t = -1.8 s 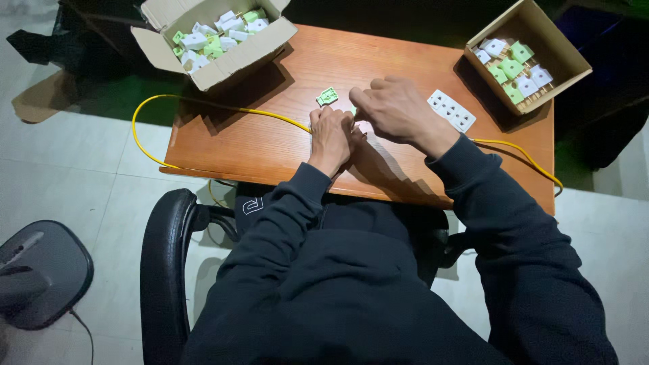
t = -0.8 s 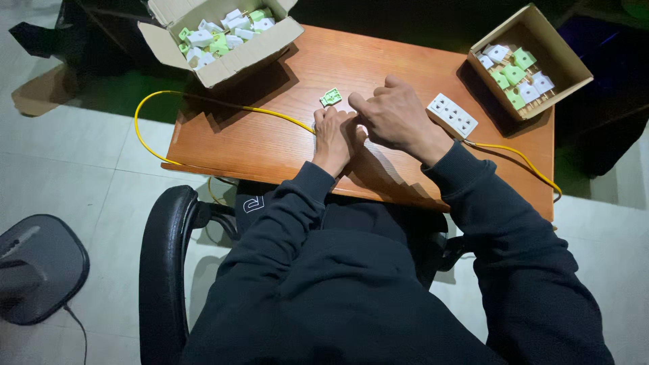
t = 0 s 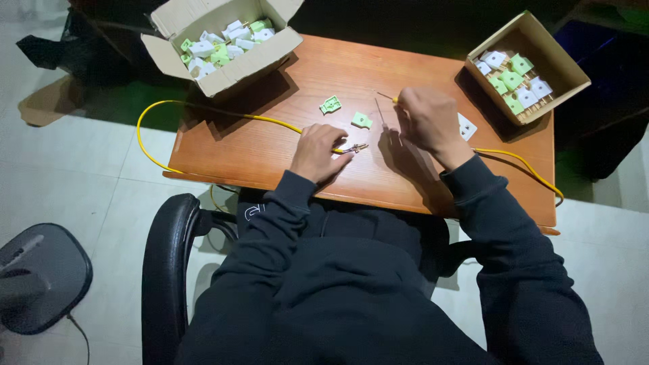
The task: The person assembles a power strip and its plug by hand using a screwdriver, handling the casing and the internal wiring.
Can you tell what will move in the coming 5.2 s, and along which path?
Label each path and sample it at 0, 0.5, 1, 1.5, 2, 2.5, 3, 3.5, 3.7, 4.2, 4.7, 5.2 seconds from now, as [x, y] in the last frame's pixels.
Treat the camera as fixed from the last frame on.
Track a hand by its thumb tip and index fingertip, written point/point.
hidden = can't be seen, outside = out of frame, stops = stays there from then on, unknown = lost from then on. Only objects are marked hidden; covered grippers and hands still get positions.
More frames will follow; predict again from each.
screwdriver with yellow and red handle: [394, 100] [386, 110] [376, 107] stops
green plug casing half: [330, 104] [330, 104] [330, 104] [330, 104] [330, 104] [329, 108] [337, 144] [342, 143] [341, 144] [342, 143] [336, 118] [336, 118]
yellow power cable: [253, 118] [256, 120] [254, 122] [254, 127] [248, 124] [229, 121] [237, 120] stops
left hand: [351, 156]/[345, 137] [349, 151]/[348, 147] [351, 140]/[352, 137] [352, 141]/[358, 142] [348, 145]/[350, 130] [318, 124]/[310, 116] [335, 139]/[336, 131] [335, 141]/[336, 137] [336, 145]/[336, 140] [338, 150]/[339, 139] [335, 135]/[333, 128] [334, 136]/[333, 128]
right hand: [399, 110]/[403, 107] [395, 125]/[398, 123] [371, 146]/[363, 135] [366, 135]/[360, 129] [365, 136]/[358, 134] [346, 112]/[329, 100] [351, 148]/[349, 138] [353, 138]/[353, 136] [351, 139]/[353, 139] [368, 135]/[366, 117] [378, 120]/[372, 112] [376, 119]/[375, 101]

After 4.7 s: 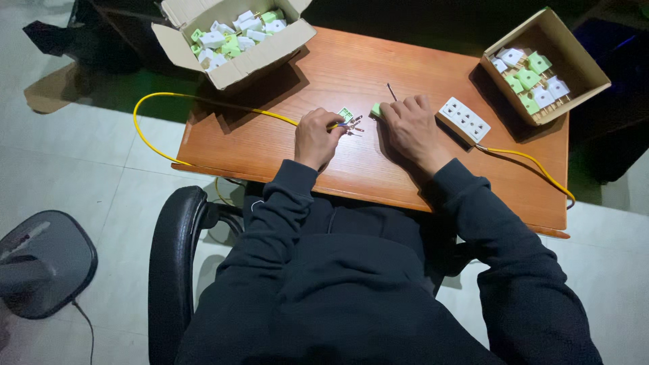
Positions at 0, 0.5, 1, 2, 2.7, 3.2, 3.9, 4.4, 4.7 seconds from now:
green plug casing half: [376, 109] [379, 109] [383, 123] hidden [368, 140] [372, 143] stops
yellow power cable: [248, 109] [248, 109] [248, 108] [249, 109] [256, 108] [265, 108] stops
left hand: [344, 130]/[343, 123] [343, 132]/[343, 123] [342, 131]/[342, 123] [341, 131]/[343, 122] [360, 137]/[357, 130] [370, 142]/[368, 137] [368, 147]/[372, 128] [370, 144]/[371, 142] [369, 145]/[372, 142]
right hand: [389, 116]/[383, 108] [387, 115]/[387, 96] [391, 135]/[379, 111] [383, 124]/[381, 122] [389, 137]/[375, 142] [383, 143]/[379, 142] [387, 141]/[382, 141] [390, 146]/[393, 154] [389, 146]/[386, 147]

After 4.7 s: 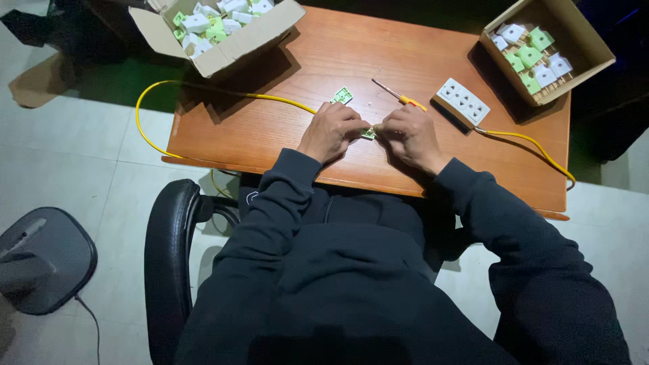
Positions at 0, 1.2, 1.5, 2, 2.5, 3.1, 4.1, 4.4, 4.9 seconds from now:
green plug casing half: [342, 96] [342, 96] [342, 96] [342, 96] [341, 98] [364, 114] [358, 129] stops
left hand: [364, 131]/[366, 129] [363, 132]/[366, 130] [361, 134]/[365, 130] [362, 134]/[365, 130] [359, 133]/[363, 129] [362, 136]/[356, 119] [360, 139]/[357, 125] stops
right hand: [384, 132]/[381, 133] [383, 133]/[385, 134] [384, 134]/[386, 137] [376, 134]/[376, 140] [357, 101]/[335, 89] [375, 124]/[369, 119] [373, 127]/[364, 133] [364, 135]/[365, 135] [368, 137]/[367, 129]

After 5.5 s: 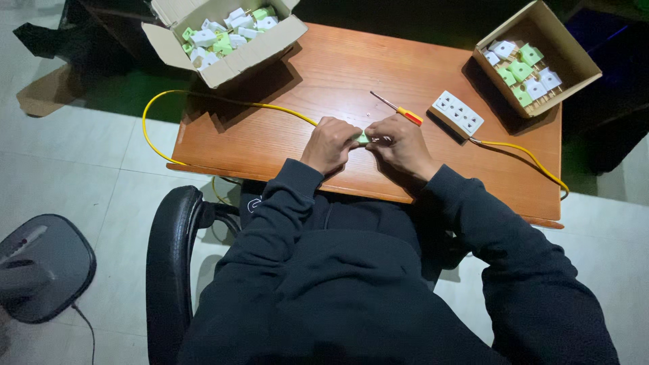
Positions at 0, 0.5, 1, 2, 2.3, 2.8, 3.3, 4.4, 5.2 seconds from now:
green plug casing half: [362, 138] [361, 137] [362, 124] [349, 104] [352, 107] [359, 115] [355, 111] [362, 118] [365, 120]
green plug casing half: [362, 141] [361, 140] [362, 126] [348, 105] [351, 108] [359, 116] [355, 112] [362, 119] [365, 121]
yellow power cable: [260, 104] [260, 105] [261, 109] [257, 113] [258, 114] [263, 114] stops
left hand: [359, 142]/[359, 134] [360, 148]/[354, 139] [368, 130]/[362, 123] [350, 110]/[349, 107] [354, 115]/[352, 110] [362, 121]/[360, 117] [358, 119]/[356, 113] [364, 127]/[360, 117] [369, 135]/[369, 123]
right hand: [369, 146]/[369, 136] [367, 143]/[365, 133] [368, 121]/[369, 109] [353, 154]/[358, 155] [363, 149]/[364, 148] [374, 138]/[375, 139] [382, 137]/[377, 124] [370, 125]/[377, 123] [363, 123]/[374, 117]

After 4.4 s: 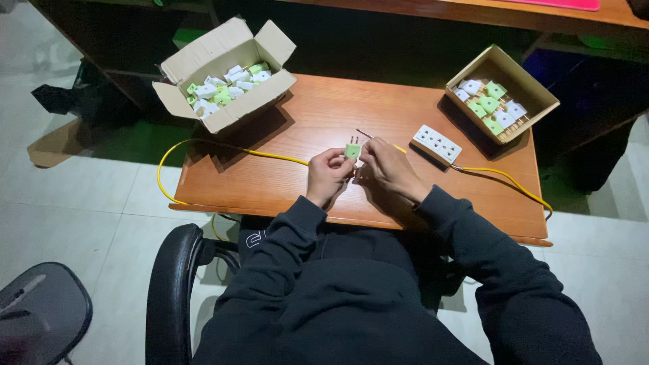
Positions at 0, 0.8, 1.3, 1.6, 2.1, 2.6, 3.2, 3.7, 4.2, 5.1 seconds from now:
left hand: [354, 160]/[350, 151] [358, 166]/[358, 155] [347, 154]/[347, 152] [347, 156]/[347, 153] [343, 150]/[344, 149] [355, 158]/[354, 153] [353, 158]/[350, 147] [353, 156]/[349, 149] [347, 154]/[348, 152] [351, 159]/[342, 155]
right hand: [359, 157]/[366, 155] [353, 156]/[362, 150] [356, 163]/[354, 152] [362, 174]/[355, 164] [370, 153]/[367, 147] [360, 160]/[363, 157] [354, 153]/[352, 151] [356, 153]/[352, 149] [377, 150]/[375, 136] [385, 153]/[388, 143]

